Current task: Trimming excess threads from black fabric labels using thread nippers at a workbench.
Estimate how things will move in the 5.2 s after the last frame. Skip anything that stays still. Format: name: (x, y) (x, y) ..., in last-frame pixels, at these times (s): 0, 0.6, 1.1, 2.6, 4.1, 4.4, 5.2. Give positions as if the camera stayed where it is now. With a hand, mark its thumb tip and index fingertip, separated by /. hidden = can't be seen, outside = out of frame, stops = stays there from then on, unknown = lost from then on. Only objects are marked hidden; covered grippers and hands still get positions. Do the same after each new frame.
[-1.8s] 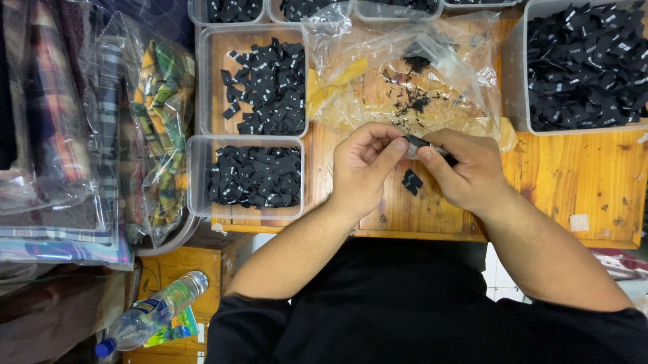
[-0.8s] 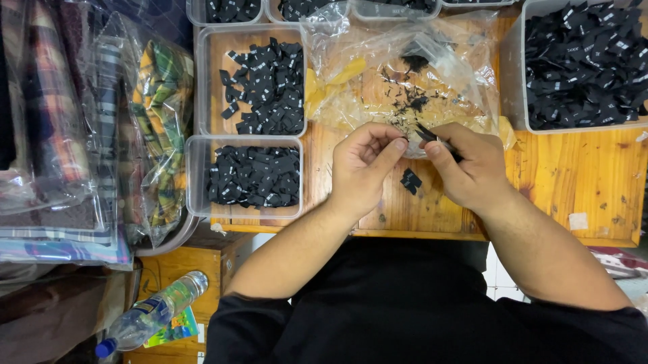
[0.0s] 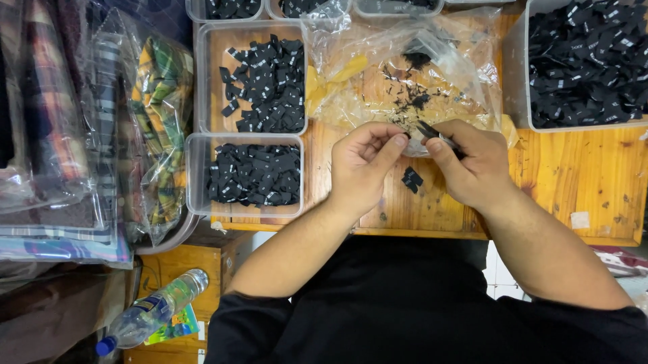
black thread nippers: (441, 140) (435, 146) (432, 149) (432, 150) (433, 150) (445, 133) (455, 142)
black fabric label: (407, 135) (402, 137) (404, 137) (407, 140) (408, 140) (413, 141) (413, 155)
left hand: (404, 136)/(403, 127) (399, 136)/(402, 131) (400, 137)/(402, 130) (405, 141)/(403, 133) (405, 142)/(403, 134) (405, 142)/(409, 129) (406, 159)/(416, 138)
right hand: (431, 135)/(427, 138) (422, 141)/(418, 142) (419, 142)/(415, 145) (418, 144)/(415, 148) (420, 143)/(416, 148) (441, 130)/(428, 135) (443, 137)/(454, 114)

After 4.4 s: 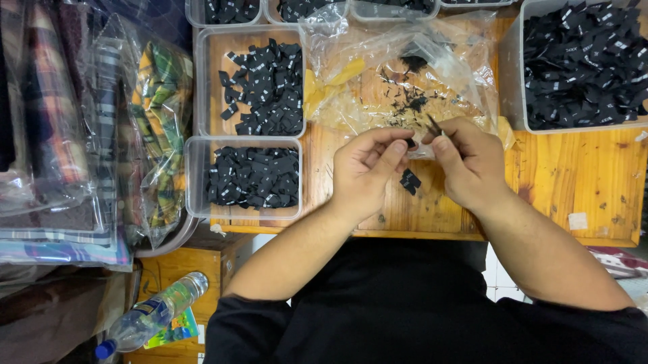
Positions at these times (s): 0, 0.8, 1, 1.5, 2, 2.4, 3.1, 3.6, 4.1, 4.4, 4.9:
black thread nippers: (441, 134) (451, 143) (454, 143) (452, 143) (452, 143) (454, 148) (455, 146) (460, 145) (460, 138) stops
black fabric label: (410, 143) (410, 157) hidden hidden hidden hidden hidden hidden hidden hidden hidden
black fabric label: hidden hidden hidden hidden hidden hidden hidden hidden (411, 120) (406, 126) (423, 141)
left hand: (402, 144)/(406, 131) (404, 161)/(414, 139) (375, 168)/(387, 154) (288, 123)/(277, 98) (409, 191)/(418, 177) (395, 181)/(402, 178) (401, 191)/(408, 187) (410, 178)/(418, 176) (415, 134)/(418, 126) (410, 136)/(411, 130) (420, 148)/(414, 124)
right hand: (438, 132)/(425, 136) (440, 138)/(451, 116) (440, 140)/(453, 119) (438, 141)/(451, 118) (438, 139)/(449, 119) (439, 143)/(451, 121) (439, 142)/(450, 121) (445, 142)/(457, 115) (454, 140)/(464, 113) (443, 136)/(447, 115) (433, 142)/(431, 131)

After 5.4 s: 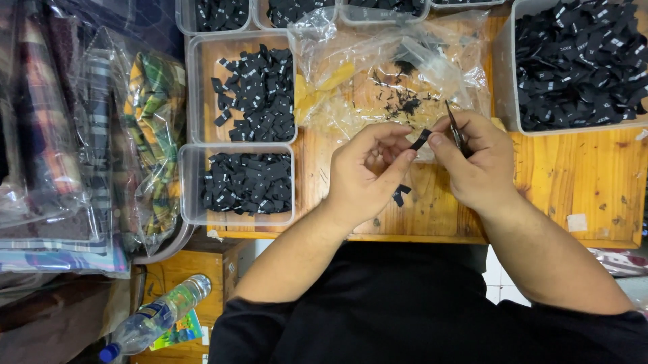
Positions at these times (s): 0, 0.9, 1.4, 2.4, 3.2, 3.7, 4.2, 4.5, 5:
black thread nippers: (458, 132) (423, 145) (421, 151) stops
black fabric label: (420, 140) (401, 137) (398, 144) stops
left hand: (415, 150)/(411, 131) (395, 141)/(397, 127) (391, 144)/(393, 135) stops
right hand: (435, 132)/(434, 127) (422, 144)/(412, 144) (417, 150)/(413, 149) stops

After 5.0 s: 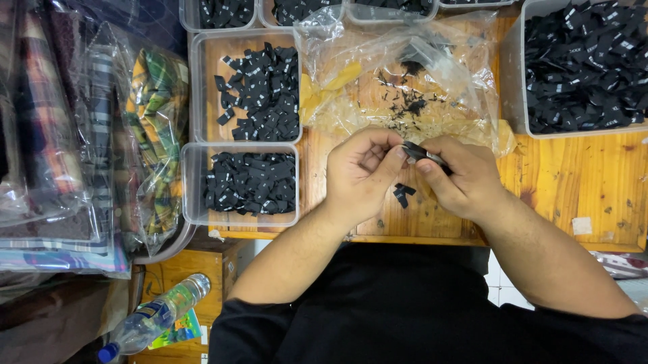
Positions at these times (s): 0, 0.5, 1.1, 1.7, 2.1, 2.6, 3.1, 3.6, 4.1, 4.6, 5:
black thread nippers: (427, 157) (427, 157) (428, 157) (432, 137) (442, 146) (443, 145) (442, 147) (444, 147) (425, 147) (424, 151) (424, 152)
black fabric label: (404, 147) (404, 147) (405, 148) (404, 138) (403, 144) (397, 143) (412, 146) (418, 148) (402, 140) stops
left hand: (397, 145)/(400, 139) (398, 146)/(400, 139) (402, 149)/(403, 143) (398, 144)/(401, 134) (396, 143)/(404, 132) (396, 145)/(395, 125) (402, 147)/(401, 140) (415, 150)/(419, 138) (395, 144)/(402, 137) stops
right hand: (422, 155)/(419, 153) (421, 157)/(418, 155) (418, 155)/(416, 152) (438, 138)/(425, 141) (433, 148)/(425, 142) (427, 146)/(426, 136) (425, 148)/(422, 141) (425, 148)/(426, 143) (429, 145)/(416, 150) (421, 152)/(418, 154) (423, 151)/(420, 156)

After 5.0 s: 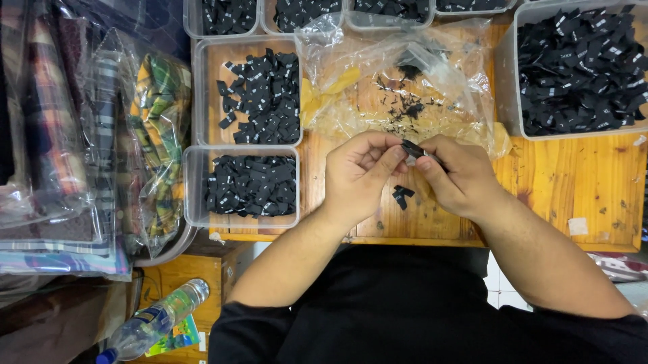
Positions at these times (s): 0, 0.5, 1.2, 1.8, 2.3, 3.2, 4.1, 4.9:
black thread nippers: (422, 154) (422, 154) (422, 155) (422, 153) (444, 134) (455, 147) (466, 139) (458, 140)
black fabric label: (403, 146) (403, 146) (404, 149) (405, 146) (401, 140) (331, 57) hidden hidden
left hand: (398, 149)/(401, 140) (399, 148)/(401, 142) (402, 151)/(405, 142) (402, 149)/(405, 143) (380, 142)/(402, 131) (324, 66)/(334, 56) (410, 222)/(426, 201) (412, 175)/(423, 169)
right hand: (422, 153)/(418, 158) (423, 153)/(418, 160) (420, 156)/(417, 163) (422, 153)/(418, 162) (455, 136)/(433, 143) (441, 146)/(440, 140) (454, 139)/(454, 151) (445, 141)/(445, 144)

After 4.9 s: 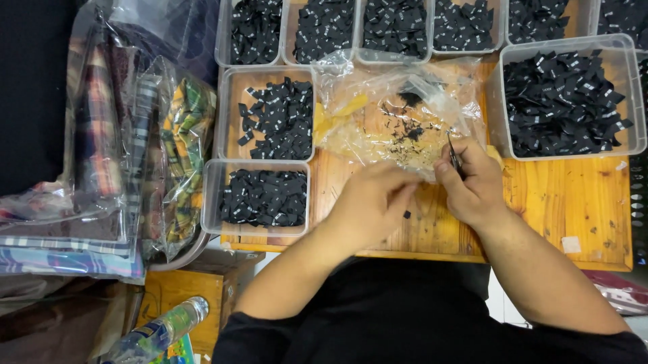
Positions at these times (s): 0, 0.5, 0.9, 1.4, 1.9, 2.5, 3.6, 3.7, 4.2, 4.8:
black thread nippers: (455, 159) (443, 158) (432, 160) (431, 167) (431, 170) (431, 171) (426, 166) (426, 165) (431, 159) (426, 163)
black fabric label: hidden (413, 145) (416, 147) (418, 156) (420, 159) (420, 160) (417, 154) stops
left hand: (413, 187)/(423, 182) (405, 145)/(416, 133) (408, 151)/(408, 142) (412, 155)/(412, 147) (415, 160)/(416, 154) (415, 161)/(415, 154) (414, 155)/(414, 148) stops
right hand: (443, 159)/(443, 162) (448, 158)/(430, 163) (443, 158)/(425, 169) (432, 166)/(419, 165) (433, 171)/(424, 176) (435, 171)/(426, 178) (431, 166)/(427, 178) (431, 165)/(428, 178) (440, 159)/(429, 175) (434, 161)/(426, 176)

